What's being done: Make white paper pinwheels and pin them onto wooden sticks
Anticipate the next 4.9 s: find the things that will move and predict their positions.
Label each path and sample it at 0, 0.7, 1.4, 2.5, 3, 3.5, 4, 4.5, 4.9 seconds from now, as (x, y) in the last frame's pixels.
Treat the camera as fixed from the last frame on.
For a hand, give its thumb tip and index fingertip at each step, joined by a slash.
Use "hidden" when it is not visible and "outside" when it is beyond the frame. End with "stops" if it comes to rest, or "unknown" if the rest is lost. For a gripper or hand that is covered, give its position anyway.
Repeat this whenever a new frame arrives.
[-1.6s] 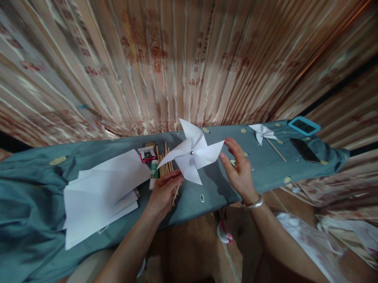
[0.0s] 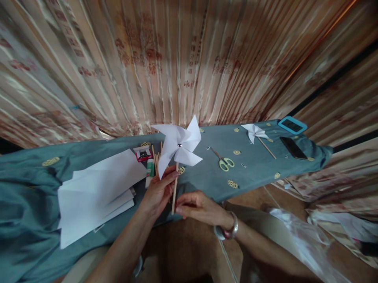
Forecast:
white paper pinwheel on a wooden stick: (180, 148) (184, 145) (206, 166) (199, 158) (210, 167) (207, 166) (206, 168) (204, 166) (202, 166)
left hand: (181, 174)/(176, 168) (184, 180)/(181, 176) (193, 201)/(192, 198) (191, 192)/(190, 189) (197, 201)/(196, 198) (198, 199)/(195, 195) (200, 202)/(198, 198) (200, 200)/(199, 197) (203, 187)/(203, 194)
right hand: (177, 208)/(175, 210) (204, 182)/(202, 185) (232, 156)/(219, 138) (230, 156)/(221, 149) (220, 174)/(210, 165) (219, 176)/(208, 173) (211, 168)/(206, 159) (206, 165)/(202, 156) (205, 166)/(200, 161)

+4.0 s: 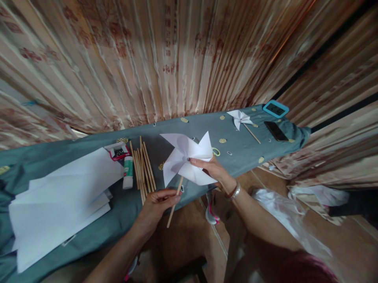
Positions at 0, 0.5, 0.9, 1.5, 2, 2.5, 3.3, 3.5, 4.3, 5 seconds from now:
white paper pinwheel on a wooden stick: (187, 161) (184, 160) (182, 160) (182, 157) (180, 156) (177, 156) (177, 156) (171, 152) (163, 144) (235, 112)
left hand: (182, 198)/(181, 193) (181, 196)/(182, 193) (183, 183)/(185, 189) (180, 177)/(182, 188) (177, 176)/(180, 186) (175, 176)/(178, 188) (180, 177)/(182, 182) (175, 175)/(178, 177) (167, 173)/(170, 167) (180, 182)/(178, 174)
right hand: (190, 161)/(187, 151) (185, 159)/(183, 149) (183, 160)/(180, 155) (183, 157)/(179, 156) (179, 155)/(175, 157) (177, 154)/(176, 157) (178, 156)/(176, 158) (186, 153)/(178, 158) (165, 199)/(169, 196) (239, 138)/(238, 140)

